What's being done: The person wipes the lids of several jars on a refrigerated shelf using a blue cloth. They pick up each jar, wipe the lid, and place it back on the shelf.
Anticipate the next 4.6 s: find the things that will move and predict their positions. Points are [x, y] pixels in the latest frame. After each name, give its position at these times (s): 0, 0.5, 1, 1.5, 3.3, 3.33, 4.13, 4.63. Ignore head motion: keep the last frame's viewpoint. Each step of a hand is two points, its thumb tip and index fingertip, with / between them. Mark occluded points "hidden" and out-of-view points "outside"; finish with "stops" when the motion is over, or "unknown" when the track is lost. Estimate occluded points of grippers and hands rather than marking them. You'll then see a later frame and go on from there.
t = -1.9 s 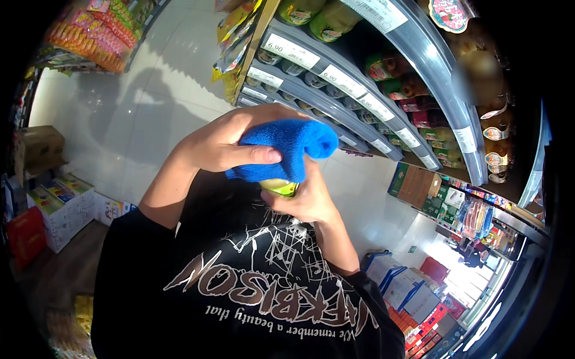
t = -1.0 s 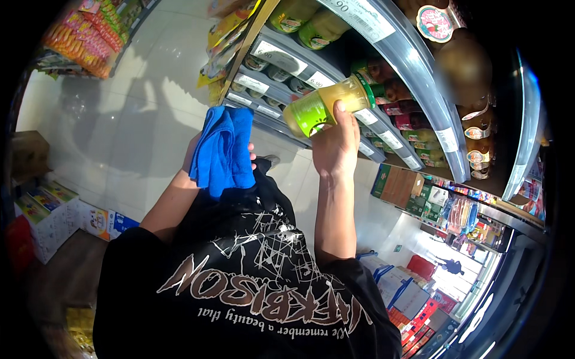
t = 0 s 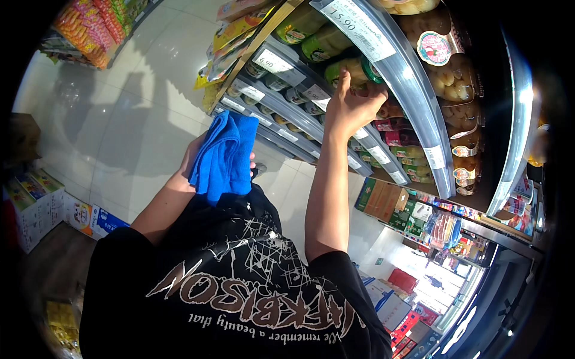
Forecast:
blue cloth: [224, 154] [224, 155] [222, 154] [222, 156] [238, 114] [236, 110] [265, 166] [213, 143]
green-lidded jar of pale fruit: [325, 43] [325, 43] [325, 40] [327, 48] [292, 154] [289, 153] [254, 199] [309, 107]
left hand: [213, 123]/[250, 136] [211, 122]/[249, 135] [207, 123]/[248, 136] [204, 123]/[247, 137] [229, 88]/[255, 95] [219, 84]/[256, 88] [285, 156]/[280, 157] [200, 110]/[237, 113]
right hand: [343, 70]/[373, 80] [346, 71]/[377, 80] [320, 43]/[343, 49] [315, 42]/[347, 56] [253, 170]/[289, 133] [254, 170]/[288, 133] [241, 207]/[246, 177] [329, 108]/[298, 91]

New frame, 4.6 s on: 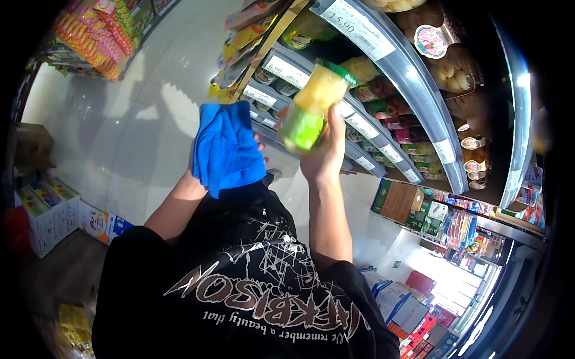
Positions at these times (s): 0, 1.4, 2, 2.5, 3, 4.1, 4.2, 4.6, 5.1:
blue cloth: [227, 148] [219, 161] [222, 157] [221, 160] [226, 156] [256, 115] [238, 124] [271, 177] [241, 118]
green-lidded jar of pale fruit: [315, 106] [335, 52] stops
green-lidded jar of pale fruit: [305, 31] [305, 31] [305, 31] [310, 31] [313, 41] [277, 149] [286, 158] [270, 210] [249, 180]
left hand: [214, 117]/[249, 118] [203, 133]/[238, 131] [203, 132]/[239, 129] [201, 135]/[238, 132] [208, 128]/[244, 128] [245, 117]/[264, 122] [222, 103]/[256, 103] [268, 189]/[284, 158] [246, 124]/[234, 128]
right hand: [336, 108]/[306, 93] [325, 50]/[370, 54] [304, 58]/[337, 54] [302, 23]/[300, 38] [284, 46]/[325, 50] [252, 165]/[285, 131] [257, 178]/[289, 142] [264, 205]/[248, 188] [239, 188]/[239, 175]

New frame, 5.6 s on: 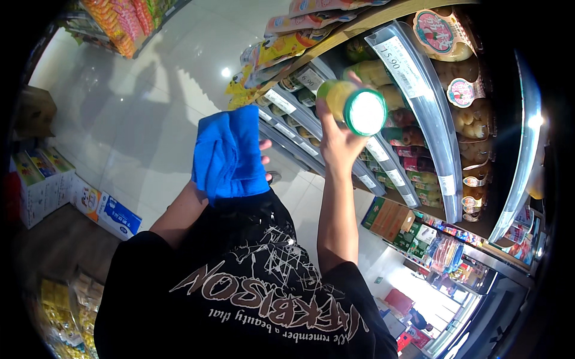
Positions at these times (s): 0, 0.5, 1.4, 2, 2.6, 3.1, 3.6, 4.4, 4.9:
blue cloth: [230, 154] [231, 155] [240, 153] [251, 143] [296, 154] [328, 186] [319, 195] [332, 202] [371, 211]
green-lidded jar of pale fruit: [352, 105] [350, 57] [346, 54] [340, 58] stops
red-lidded jar of orange fruit: hidden hidden hidden hidden [475, 215] [475, 215] [475, 215] [474, 212] [464, 253]
left hand: [217, 127]/[253, 124] [217, 124]/[257, 124] [227, 120]/[269, 122] [240, 125]/[268, 120] [273, 145]/[292, 151] [319, 163]/[333, 169] [324, 180]/[337, 189] [338, 190]/[346, 193] [382, 199]/[381, 201]
right hand: [315, 101]/[357, 86] [325, 59]/[354, 58] [326, 50]/[349, 68] [257, 146]/[272, 134] [269, 172]/[279, 161] [370, 207]/[373, 200] [466, 207]/[473, 225] [465, 199]/[471, 218] [455, 233]/[465, 258]

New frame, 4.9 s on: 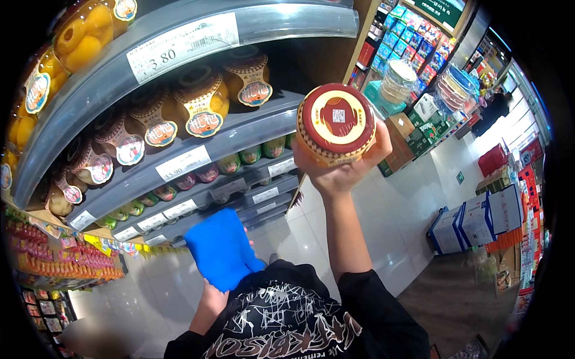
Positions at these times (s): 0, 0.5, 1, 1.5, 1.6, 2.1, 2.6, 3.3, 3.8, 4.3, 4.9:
blue cloth: [223, 249] [213, 210] [294, 256] [238, 222] [225, 227] [245, 263] [241, 264] stops
red-lidded jar of orange fruit: [336, 128] [283, 221] [277, 234] [272, 248] [284, 235] [315, 94] [304, 62] [298, 67] stops
red-lidded jar of orange fruit: [249, 77] [249, 77] [249, 77] [249, 77] [249, 77] [249, 77] [249, 77] [249, 77] [249, 77] [249, 72] [271, 82]
left hand: [212, 234]/[232, 226] [241, 233]/[242, 186] [287, 282]/[304, 231] [220, 215]/[249, 196] [210, 213]/[241, 196] [228, 251]/[249, 242] [223, 255]/[245, 244] stops
right hand: [288, 144]/[373, 118] [284, 254]/[289, 191] [289, 276]/[265, 225] [262, 272]/[276, 217] [271, 275]/[292, 195] [279, 118]/[332, 81] [280, 75]/[321, 62] [289, 83]/[327, 63] [288, 89]/[318, 66] [235, 90]/[267, 71] [251, 106]/[302, 66]

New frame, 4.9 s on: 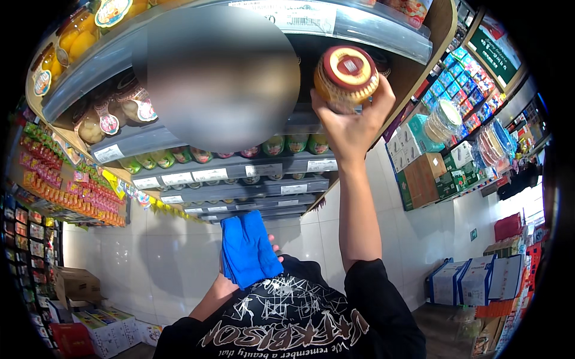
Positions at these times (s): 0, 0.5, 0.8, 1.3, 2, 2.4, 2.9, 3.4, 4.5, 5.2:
blue cloth: [250, 249] [230, 203] [312, 241] [279, 211] [248, 242] [248, 243] [244, 242] [230, 242] [207, 234] [175, 173]
red-lidded jar of orange fruit: [346, 79] [319, 197] [313, 217] [303, 246] [358, 110] [336, 75] [329, 73] [315, 68] stops
red-lidded jar of orange fruit: [274, 77] [274, 77] [274, 77] [274, 77] [274, 77] [274, 77] [274, 77] [274, 77] [286, 99] [225, 201]
left hand: [237, 234]/[260, 229] [204, 205]/[241, 168] [306, 261]/[334, 225] [251, 191]/[277, 183] [241, 225]/[262, 219] [243, 227]/[267, 223] [240, 227]/[263, 225] [224, 226]/[248, 223] [199, 215]/[225, 213] [156, 177]/[199, 153]
right hand: [318, 95]/[374, 75] [296, 229]/[340, 173] [294, 269]/[283, 214] [273, 264]/[301, 210] [315, 127]/[380, 96] [307, 85]/[354, 66] [318, 86]/[356, 72] [323, 122]/[348, 102] [256, 123]/[324, 95] [235, 225]/[238, 182]

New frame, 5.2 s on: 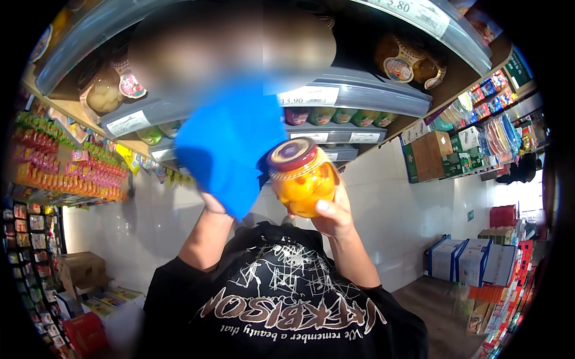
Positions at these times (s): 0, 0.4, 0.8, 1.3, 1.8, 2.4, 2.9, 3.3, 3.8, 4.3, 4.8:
blue cloth: [230, 144] [286, 167] [263, 153] [257, 212] [255, 216] [254, 216] [252, 217] [250, 218] [249, 218] [244, 218] [207, 193]
red-lidded jar of orange fruit: [303, 177] [299, 194] [279, 191] [361, 91] [373, 56] [365, 49] [363, 47] [367, 45] [354, 41] stops
red-lidded jar of orange fruit: [313, 45] [313, 45] [313, 45] [313, 45] [313, 45] [313, 45] [313, 45] [313, 45] [307, 35] [312, 35] [290, 162]
left hand: [211, 150]/[255, 120] [278, 145]/[298, 135] [254, 149]/[282, 151] [246, 191]/[276, 190] [243, 195]/[277, 195] [240, 195]/[277, 197] [240, 197]/[275, 199] [238, 197]/[272, 197] [234, 197]/[270, 196] [228, 200]/[264, 195] [201, 179]/[231, 161]
right hand: [318, 204]/[302, 154] [278, 213]/[293, 161] [275, 209]/[298, 166] [311, 106]/[383, 76] [338, 56]/[387, 47] [354, 74]/[393, 55] [371, 82]/[394, 65] [367, 66]/[391, 51] [288, 61]/[340, 44] [294, 58]/[338, 46] [258, 190]/[334, 138]

